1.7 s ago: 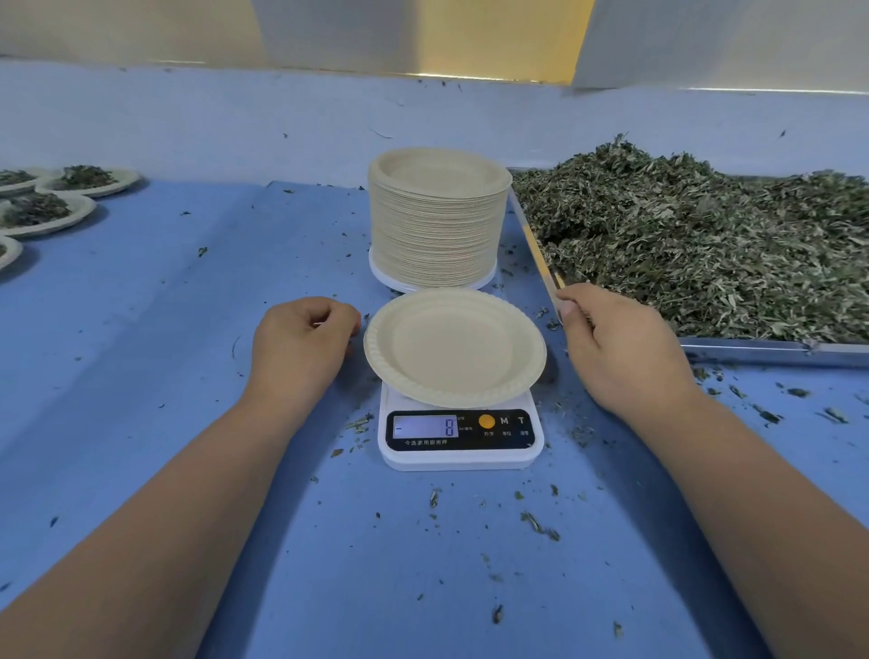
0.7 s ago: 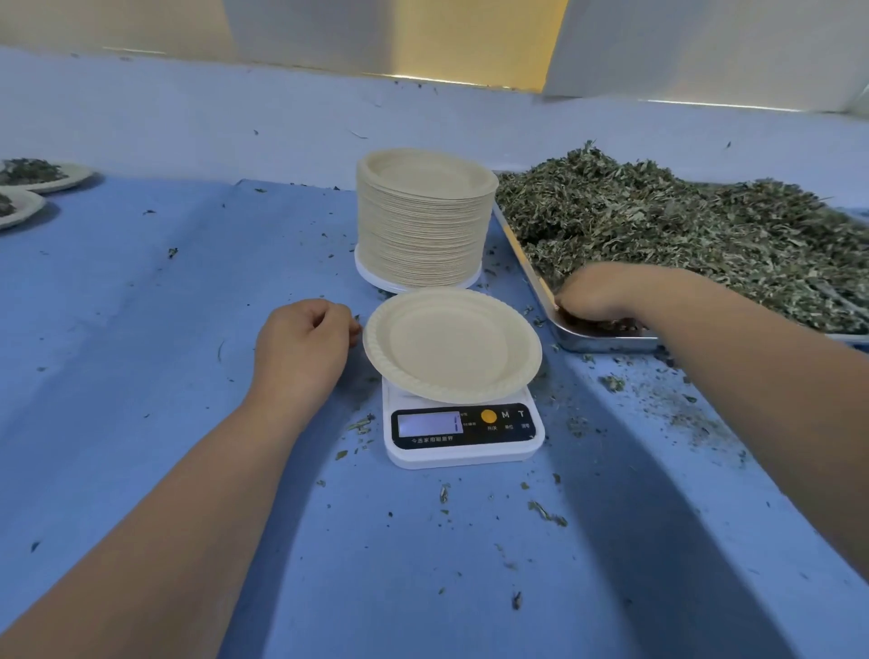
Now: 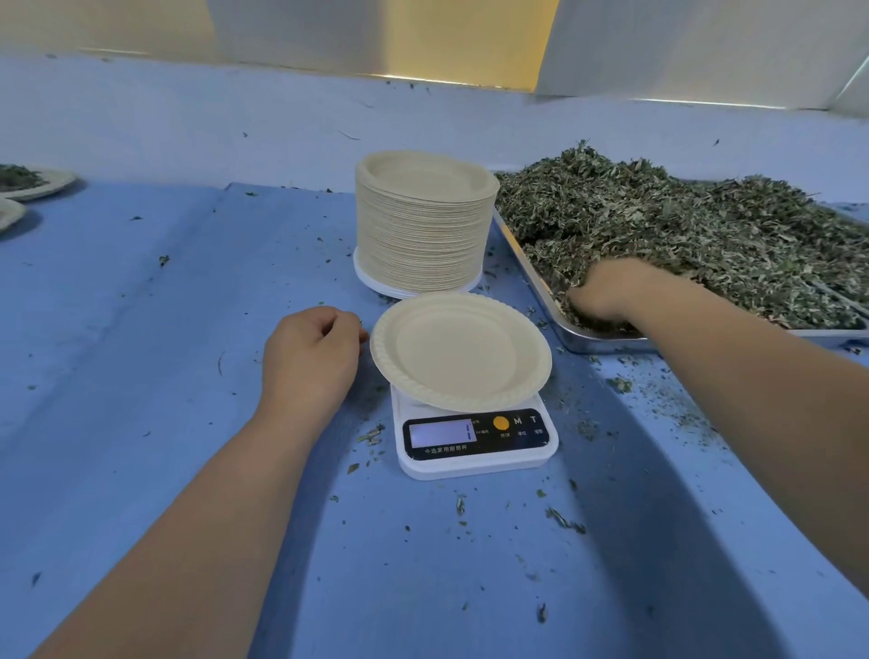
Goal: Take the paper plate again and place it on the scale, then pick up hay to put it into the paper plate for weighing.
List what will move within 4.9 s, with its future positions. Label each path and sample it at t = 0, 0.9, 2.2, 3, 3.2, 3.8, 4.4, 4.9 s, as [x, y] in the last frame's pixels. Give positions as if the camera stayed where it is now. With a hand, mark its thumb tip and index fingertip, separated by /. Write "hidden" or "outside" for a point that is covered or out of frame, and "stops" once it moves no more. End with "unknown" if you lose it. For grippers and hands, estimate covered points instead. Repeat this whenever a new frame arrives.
handful of dried green hay: hidden hidden [589, 298] [439, 335] [463, 354] stops
right hand: [571, 290]/[597, 295] [538, 271]/[557, 284] [576, 237]/[597, 282] [410, 289]/[439, 313] [421, 274]/[441, 305] [552, 290]/[584, 332] [529, 292]/[521, 282] [471, 335]/[459, 328]

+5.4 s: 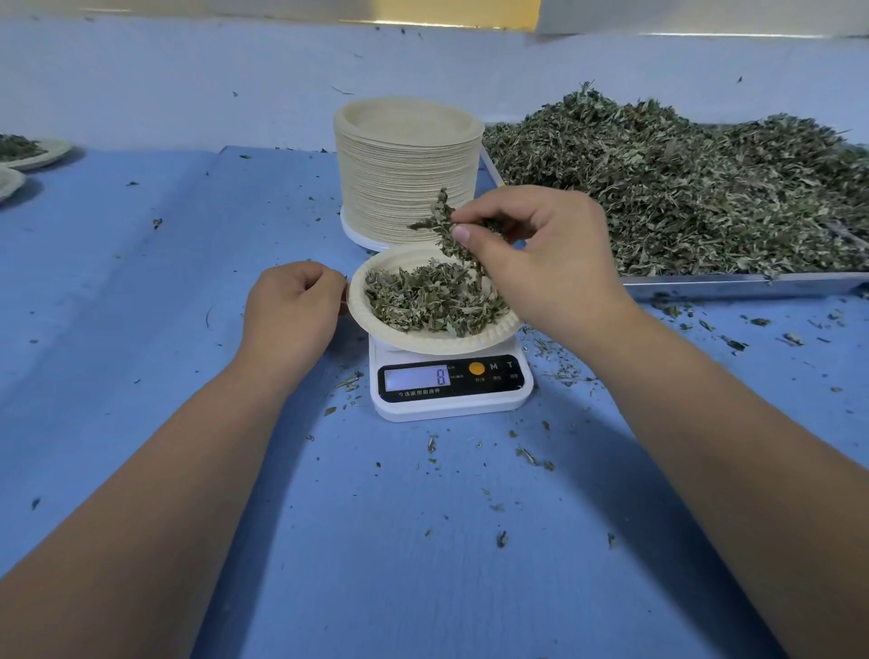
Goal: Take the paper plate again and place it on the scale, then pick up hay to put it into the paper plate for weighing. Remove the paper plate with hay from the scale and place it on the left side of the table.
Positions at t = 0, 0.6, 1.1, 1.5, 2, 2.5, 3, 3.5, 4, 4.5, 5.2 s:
beige paper plate: [437, 299] [437, 299] [437, 299] [437, 299] [437, 299] [437, 299] [437, 299] [437, 299] [399, 294] outside outside
handful of dried green hay: [433, 299] [433, 299] [433, 299] [433, 299] [433, 299] [433, 299] [433, 299] [433, 299] [393, 291] outside outside
small pinch of hay: [449, 228] [458, 225] [466, 249] [459, 237] [468, 234] [457, 233] [481, 210] hidden hidden hidden hidden
left hand: [329, 285]/[340, 304] [330, 287]/[332, 306] [330, 287]/[333, 305] [330, 286]/[337, 305] [331, 287]/[336, 305] [331, 288]/[335, 308] [330, 289]/[339, 306] [325, 255]/[347, 250] [331, 260]/[327, 262] outside unknown
right hand: [461, 226]/[454, 217] [469, 225]/[463, 214] [450, 256]/[446, 239] [470, 245]/[462, 222] [485, 244]/[473, 215] [481, 233]/[464, 209] [499, 207]/[489, 187] [557, 227]/[536, 213] [451, 243]/[464, 267] outside/[2, 428] unknown

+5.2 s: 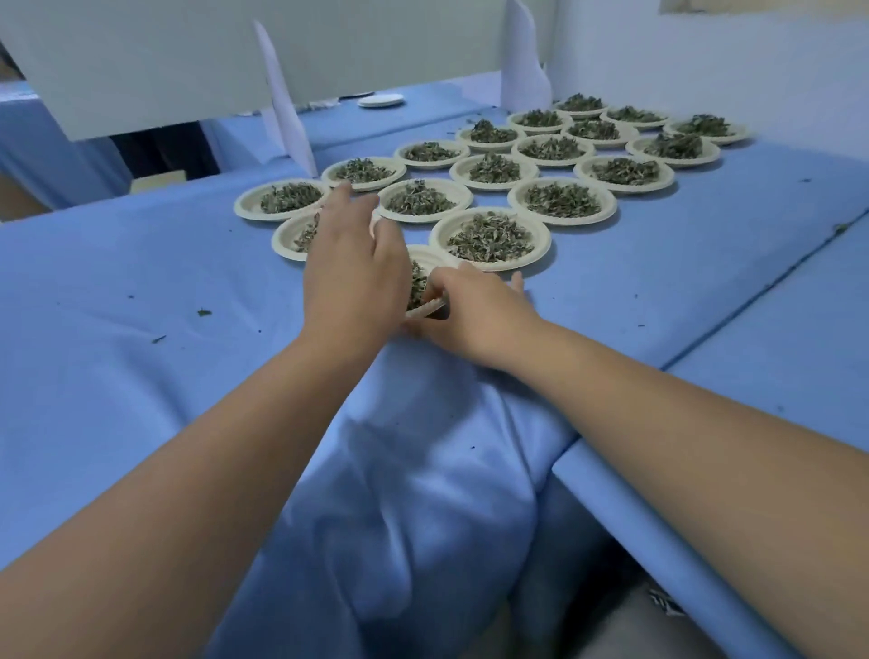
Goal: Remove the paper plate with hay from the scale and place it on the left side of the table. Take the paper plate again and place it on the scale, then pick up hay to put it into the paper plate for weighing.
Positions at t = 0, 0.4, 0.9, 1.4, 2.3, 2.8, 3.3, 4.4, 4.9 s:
beige paper plate: [411, 283] [381, 284] [381, 284] hidden hidden hidden hidden hidden hidden
handful of dried green hay: [415, 285] [378, 284] [378, 284] hidden hidden hidden hidden hidden hidden
left hand: [373, 227]/[385, 212] [510, 227]/[515, 210] outside outside outside outside outside outside outside
right hand: [390, 323]/[432, 310] [468, 316]/[462, 272] outside outside outside outside outside outside outside

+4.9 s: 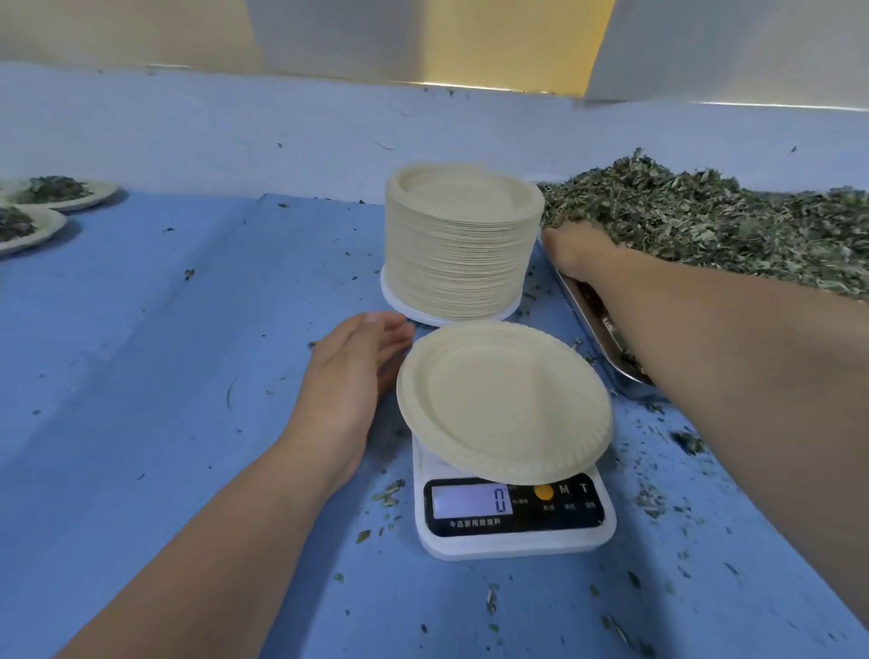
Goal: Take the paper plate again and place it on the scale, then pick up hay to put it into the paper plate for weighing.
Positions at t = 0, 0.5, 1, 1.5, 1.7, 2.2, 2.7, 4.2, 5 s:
handful of dried green hay: hidden hidden hidden [616, 292] [637, 264] [644, 202] [499, 373] stops
left hand: [373, 323]/[403, 321] [362, 315]/[387, 307] [353, 314]/[371, 305] [358, 315]/[377, 307] [359, 316]/[381, 308] [365, 323]/[391, 319] [367, 329]/[392, 323] [369, 338]/[398, 331] [384, 338]/[411, 333]
right hand: [551, 229]/[558, 246] [558, 253]/[574, 278] [641, 282]/[624, 295] [604, 286]/[599, 284] [622, 261]/[622, 253] [630, 188]/[618, 199] [463, 312]/[454, 298] [645, 299]/[666, 346] [600, 324]/[603, 343]

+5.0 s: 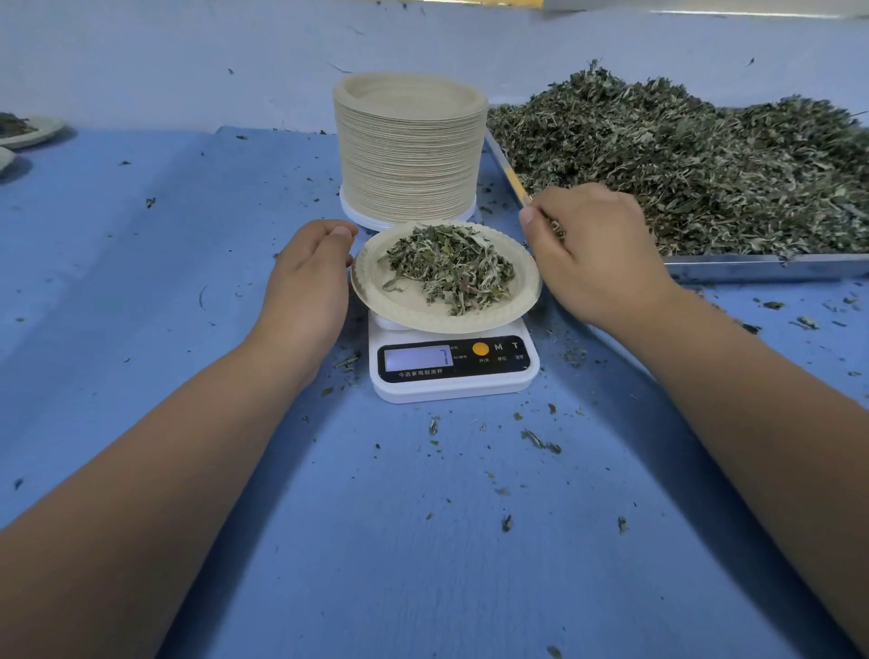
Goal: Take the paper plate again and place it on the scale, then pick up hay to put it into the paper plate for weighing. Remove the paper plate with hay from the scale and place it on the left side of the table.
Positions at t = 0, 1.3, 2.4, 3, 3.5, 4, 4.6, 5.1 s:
beige paper plate: [445, 277] [362, 266] [122, 199] [100, 149] [90, 140] [81, 139] [92, 135] [101, 134]
handful of dried green hay: [451, 268] [369, 256] [126, 192] [102, 142] [95, 133] [83, 129] [89, 125] [99, 122]
left hand: [336, 230]/[362, 227] [274, 225]/[311, 221] [30, 227]/[36, 234] [84, 206]/[85, 217] [88, 207]/[92, 214] [89, 208]/[94, 217] [88, 207]/[95, 218] [93, 211]/[87, 209]
right hand: [529, 205]/[537, 229] [399, 327]/[424, 289] [110, 225]/[168, 208] [86, 166]/[139, 151] [99, 151]/[116, 139] [75, 159]/[104, 167] [91, 160]/[96, 148] [98, 181]/[118, 165]

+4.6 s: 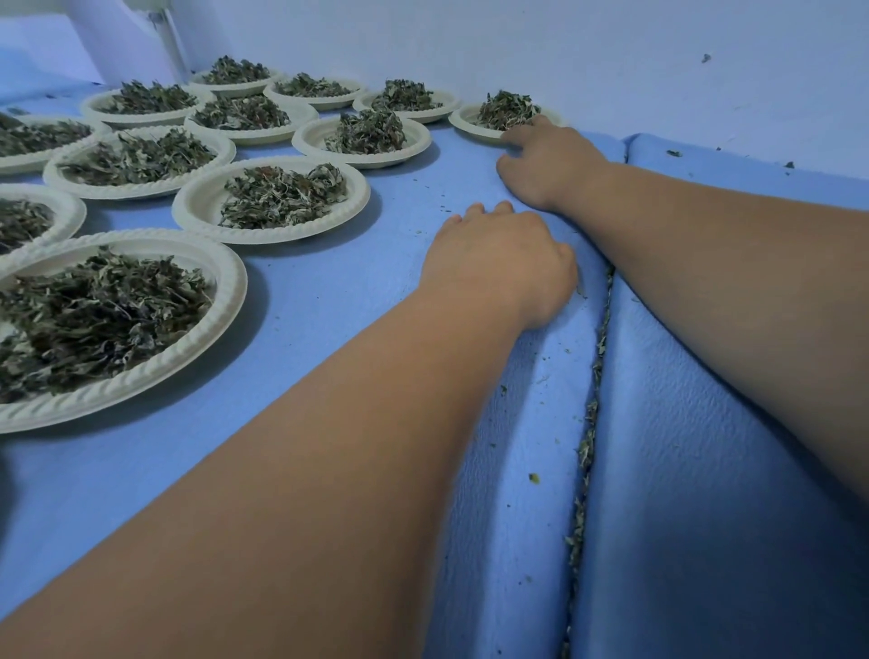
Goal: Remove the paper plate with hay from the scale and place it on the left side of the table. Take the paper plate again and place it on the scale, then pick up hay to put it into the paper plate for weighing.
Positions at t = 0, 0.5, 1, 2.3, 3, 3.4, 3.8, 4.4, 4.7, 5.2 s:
left hand: [543, 234]/[519, 242] [549, 242]/[513, 227] [636, 335]/[591, 300] unknown
right hand: [510, 155]/[507, 139] [514, 186]/[525, 166] [611, 281]/[609, 238] unknown

